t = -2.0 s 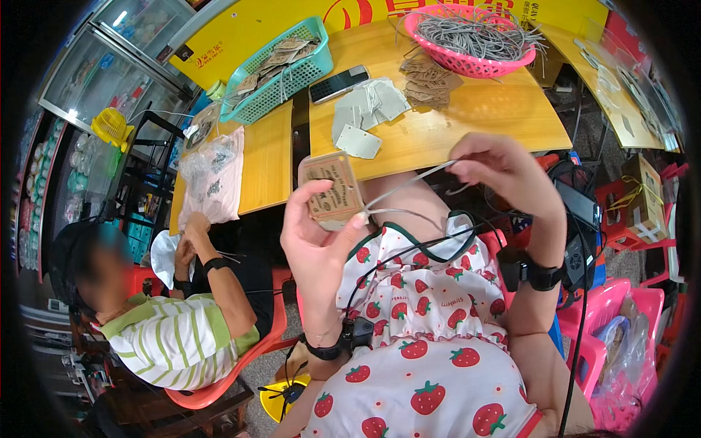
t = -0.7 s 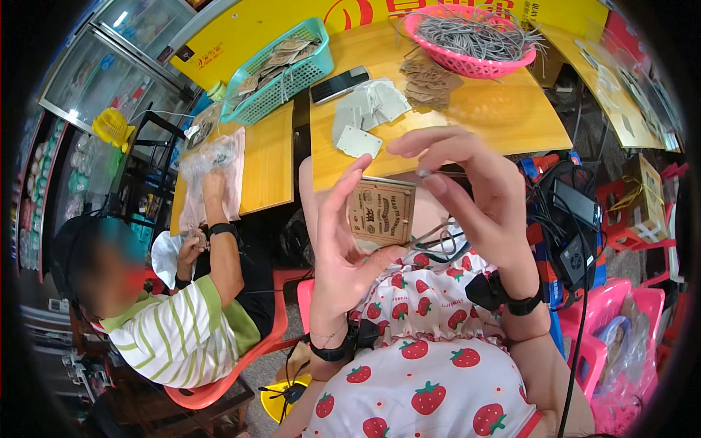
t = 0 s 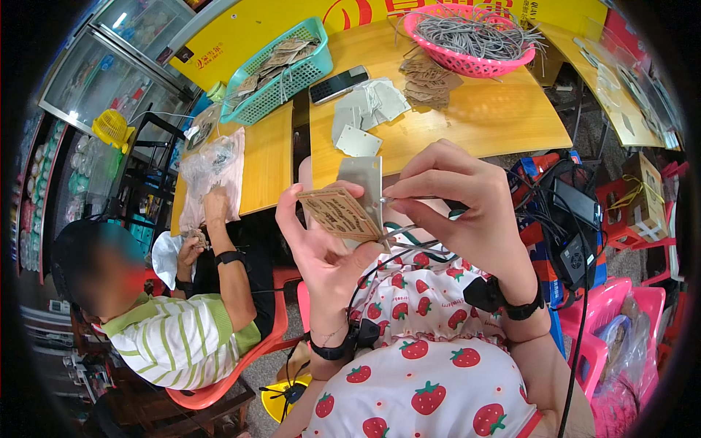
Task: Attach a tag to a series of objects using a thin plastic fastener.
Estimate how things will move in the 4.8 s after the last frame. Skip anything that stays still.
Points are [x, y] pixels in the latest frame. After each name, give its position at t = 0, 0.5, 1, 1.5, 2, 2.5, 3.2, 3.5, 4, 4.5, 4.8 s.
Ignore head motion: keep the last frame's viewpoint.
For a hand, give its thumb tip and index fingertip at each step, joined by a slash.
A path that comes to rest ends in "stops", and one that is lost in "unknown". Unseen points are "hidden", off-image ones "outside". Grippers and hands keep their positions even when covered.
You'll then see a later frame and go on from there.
brown printed tag stacked with pale card: [350, 208] [355, 206] [352, 207] [344, 202] [378, 202] [361, 193] [290, 184] [362, 190] [357, 188] [374, 191] [378, 195]
thin gray cord: [410, 230] [413, 231] [410, 232] [403, 231] [421, 176] [395, 153] [421, 183] [416, 152] [394, 181] [410, 191] [410, 206]
left hand: [382, 249]/[283, 176] [383, 244]/[292, 173] [389, 248]/[299, 177] [382, 239]/[302, 176] [389, 231]/[351, 170] [385, 226]/[352, 172] [322, 204]/[283, 174] [391, 219]/[350, 178] [386, 212]/[346, 177] [393, 213]/[356, 175] [401, 225]/[367, 173]
right hand: [405, 204]/[395, 194] [401, 203]/[397, 193] [391, 214]/[389, 205] [392, 200]/[383, 188] [452, 138]/[447, 132] [429, 178]/[431, 155] [526, 131]/[524, 127] [437, 168]/[429, 143] [399, 187]/[396, 172] [395, 192]/[398, 149] [410, 207]/[402, 161]

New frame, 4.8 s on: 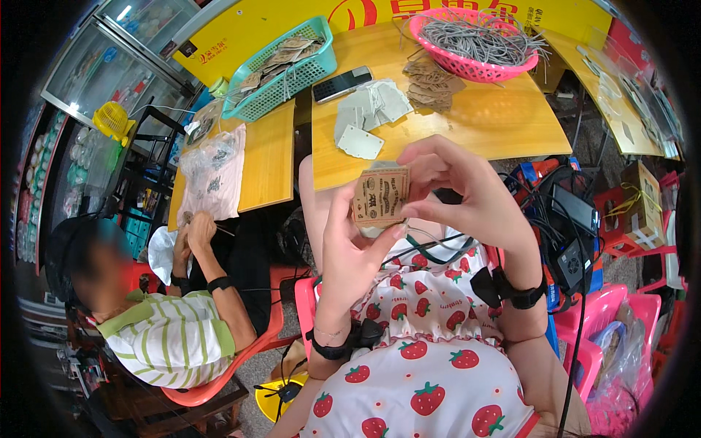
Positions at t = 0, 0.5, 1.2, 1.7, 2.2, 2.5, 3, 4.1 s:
brown printed tag stacked with pale card: [381, 196] [398, 210] [365, 208] [383, 206] [374, 213] [376, 212] [383, 215] [404, 219]
thin gray cord: [412, 208] [441, 179] [447, 197] [408, 200] [404, 193] [404, 185] [403, 185] [453, 190]
left hand: [403, 226]/[370, 174] [406, 247]/[390, 186] [390, 239]/[365, 196] [405, 239]/[388, 191] [399, 239]/[366, 198] [402, 242]/[365, 197] [404, 240]/[376, 197] [401, 258]/[409, 216]
right hand: [412, 209]/[406, 163] [497, 127]/[501, 104] [509, 152]/[503, 126] [446, 194]/[408, 162] [432, 176]/[428, 149] [426, 179]/[426, 153] [422, 182]/[419, 169] [477, 184]/[472, 176]

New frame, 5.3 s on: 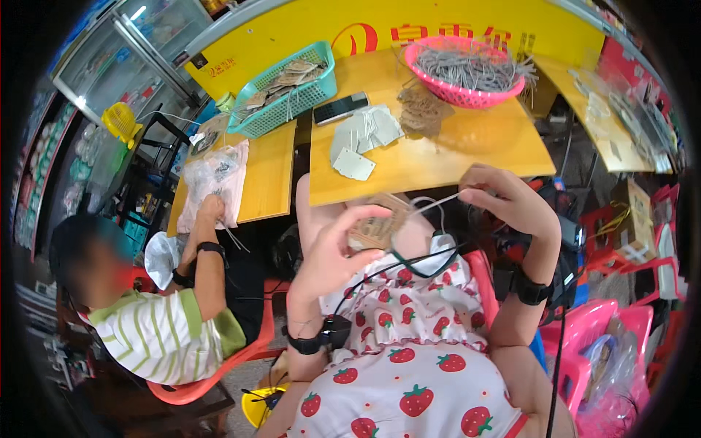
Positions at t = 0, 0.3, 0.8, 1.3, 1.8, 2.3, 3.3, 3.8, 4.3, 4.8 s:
brown printed tag stacked with pale card: [379, 222] [350, 199] [361, 211] [341, 225] [364, 224] [370, 232] [363, 232] [363, 229] [331, 211] [348, 213]
thin gray cord: [433, 204] [446, 170] [434, 185] [373, 191] [366, 181] [394, 185] [388, 208] [388, 205] [365, 148] [377, 157]
left hand: [384, 258]/[389, 216] [366, 238]/[353, 183] [378, 247]/[362, 198] [360, 242]/[327, 196] [379, 242]/[351, 200] [383, 243]/[362, 195] [379, 250]/[351, 188] [376, 248]/[373, 219] [361, 244]/[332, 193] [374, 247]/[347, 203]
right hand: [460, 203]/[464, 200] [534, 163]/[533, 162] [544, 176]/[556, 157] [401, 212]/[401, 201] [400, 208]/[403, 201] [407, 216]/[406, 208] [396, 214]/[394, 203] [395, 212]/[395, 204] [377, 236]/[381, 226] [378, 224]/[382, 213]

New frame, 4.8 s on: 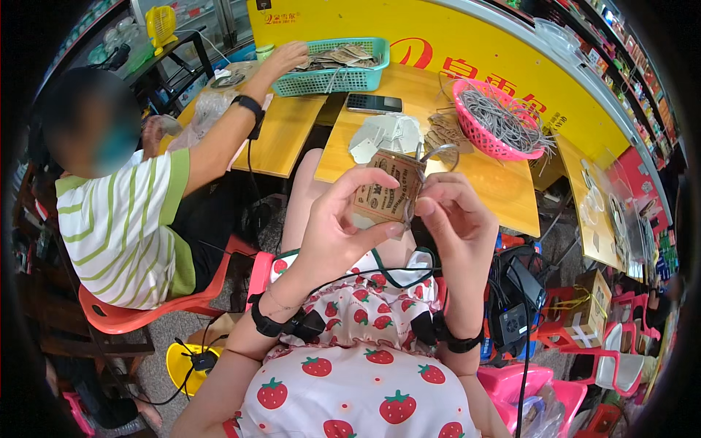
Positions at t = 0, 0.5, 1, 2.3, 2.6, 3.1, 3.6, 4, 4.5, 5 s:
brown printed tag stacked with pale card: [388, 189] [394, 195] [395, 193] [398, 206] [389, 192] [390, 191] [383, 188] [392, 203] [405, 221] [392, 218]
thin gray cord: [438, 152] [438, 158] [434, 158] [450, 177] [431, 161] [434, 158] [425, 158] [436, 179] [466, 191] [436, 207]
left hand: [399, 230]/[391, 180] [403, 239]/[397, 190] [400, 231]/[398, 190] [395, 247]/[403, 201] [389, 237]/[388, 176] [392, 238]/[391, 179] [395, 229]/[392, 180] [389, 237]/[397, 195] [398, 256]/[412, 222] [392, 245]/[400, 211]
right hand: [415, 209]/[422, 201] [432, 200]/[430, 195] [429, 198]/[439, 190] [451, 184]/[444, 192] [421, 218]/[416, 209] [422, 199]/[427, 195] [415, 193]/[427, 187] [456, 180]/[450, 165] [474, 183]/[473, 173] [431, 226]/[433, 197]

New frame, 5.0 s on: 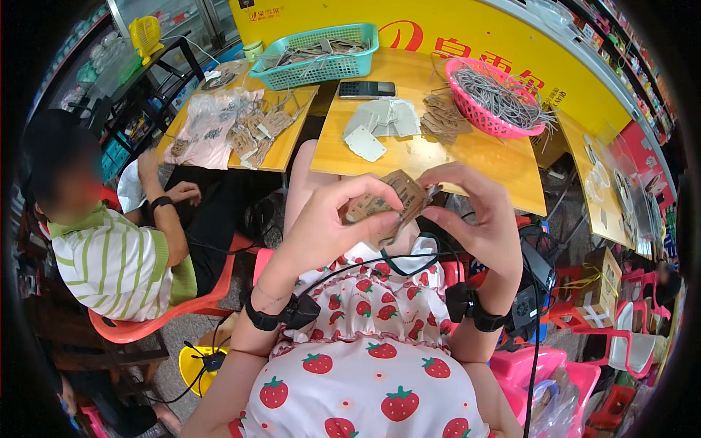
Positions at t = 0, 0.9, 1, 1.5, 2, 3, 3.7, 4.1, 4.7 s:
brown printed tag stacked with pale card: [388, 205] [370, 213] [372, 216] [363, 264] [375, 203] [379, 209] [382, 207] [384, 209] [389, 208]
thin gray cord: [433, 191] [408, 203] [414, 204] [416, 220] [399, 173] [378, 197] [386, 178] [387, 178] [396, 184]
left hand: [390, 233]/[395, 197] [392, 223]/[384, 202] [392, 230]/[389, 204] [377, 277]/[403, 245] [388, 208]/[395, 162] [393, 210]/[402, 166] [401, 214]/[378, 161] [408, 221]/[393, 160] [406, 217]/[391, 172]
right hand: [429, 210]/[429, 180] [423, 208]/[420, 192] [436, 203]/[434, 189] [433, 194]/[439, 183] [415, 199]/[415, 184] [392, 196]/[409, 176] [402, 181]/[416, 171] [404, 185]/[414, 174] [411, 181]/[416, 176]

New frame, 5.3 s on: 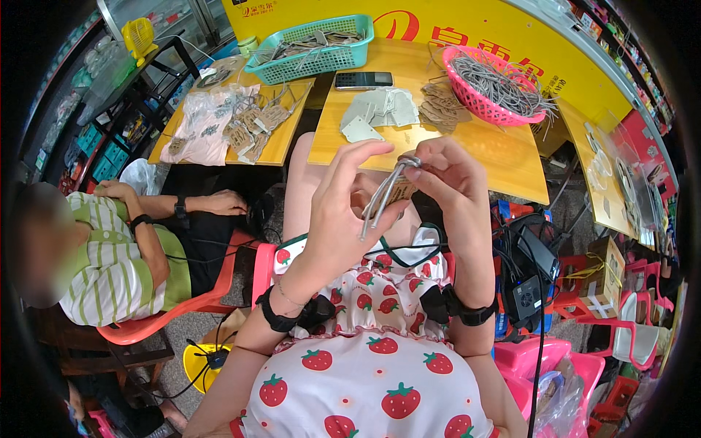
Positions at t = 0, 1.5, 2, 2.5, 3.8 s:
brown printed tag stacked with pale card: [392, 193] [379, 209] [385, 215] [384, 194] [407, 231]
thin gray cord: [396, 173] [415, 190] [422, 195] [424, 170] [440, 168]
left hand: [401, 205]/[387, 154] [393, 206]/[399, 176] [395, 229]/[411, 185] [386, 186]/[383, 159] [408, 231]/[438, 205]
right hand: [411, 173]/[417, 160] [425, 188]/[425, 178] [438, 187]/[444, 161] [444, 165]/[438, 143] [447, 151]/[441, 144]

